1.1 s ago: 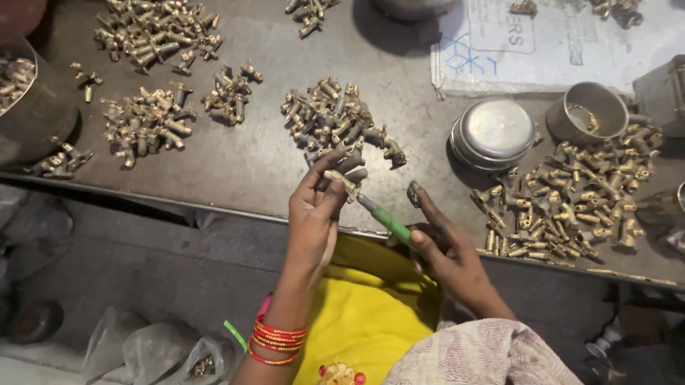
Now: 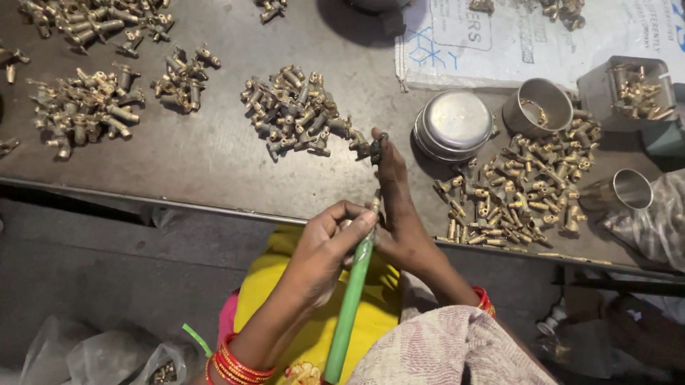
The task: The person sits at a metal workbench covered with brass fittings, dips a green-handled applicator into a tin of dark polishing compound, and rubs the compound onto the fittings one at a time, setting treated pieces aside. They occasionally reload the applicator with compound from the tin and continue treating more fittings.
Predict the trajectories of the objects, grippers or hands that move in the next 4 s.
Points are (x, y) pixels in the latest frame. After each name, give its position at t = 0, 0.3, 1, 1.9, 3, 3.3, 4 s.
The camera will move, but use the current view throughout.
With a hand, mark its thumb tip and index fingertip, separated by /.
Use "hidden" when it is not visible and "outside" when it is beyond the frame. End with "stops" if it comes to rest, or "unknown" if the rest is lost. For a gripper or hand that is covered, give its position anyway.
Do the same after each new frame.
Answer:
green-handled applicator: (352, 294) (350, 298) (324, 299) (346, 232) (359, 220) (360, 223) (366, 227)
small brass valve pin: (375, 203) (371, 206) (370, 206) (304, 178) (302, 169) hidden hidden
flanged brass fitting: hidden hidden hidden (270, 179) (298, 166) (254, 147) hidden
left hand: (369, 218)/(372, 220) (366, 216)/(370, 219) (358, 219)/(362, 223) (237, 147)/(261, 145) (294, 164)/(295, 137) (253, 151)/(238, 121) (311, 188)/(321, 172)
right hand: (351, 221)/(388, 134) (350, 215)/(377, 158) (358, 189)/(339, 159) (359, 248)/(370, 183) (377, 222)/(371, 180) (381, 224)/(360, 199) (387, 241)/(385, 193)

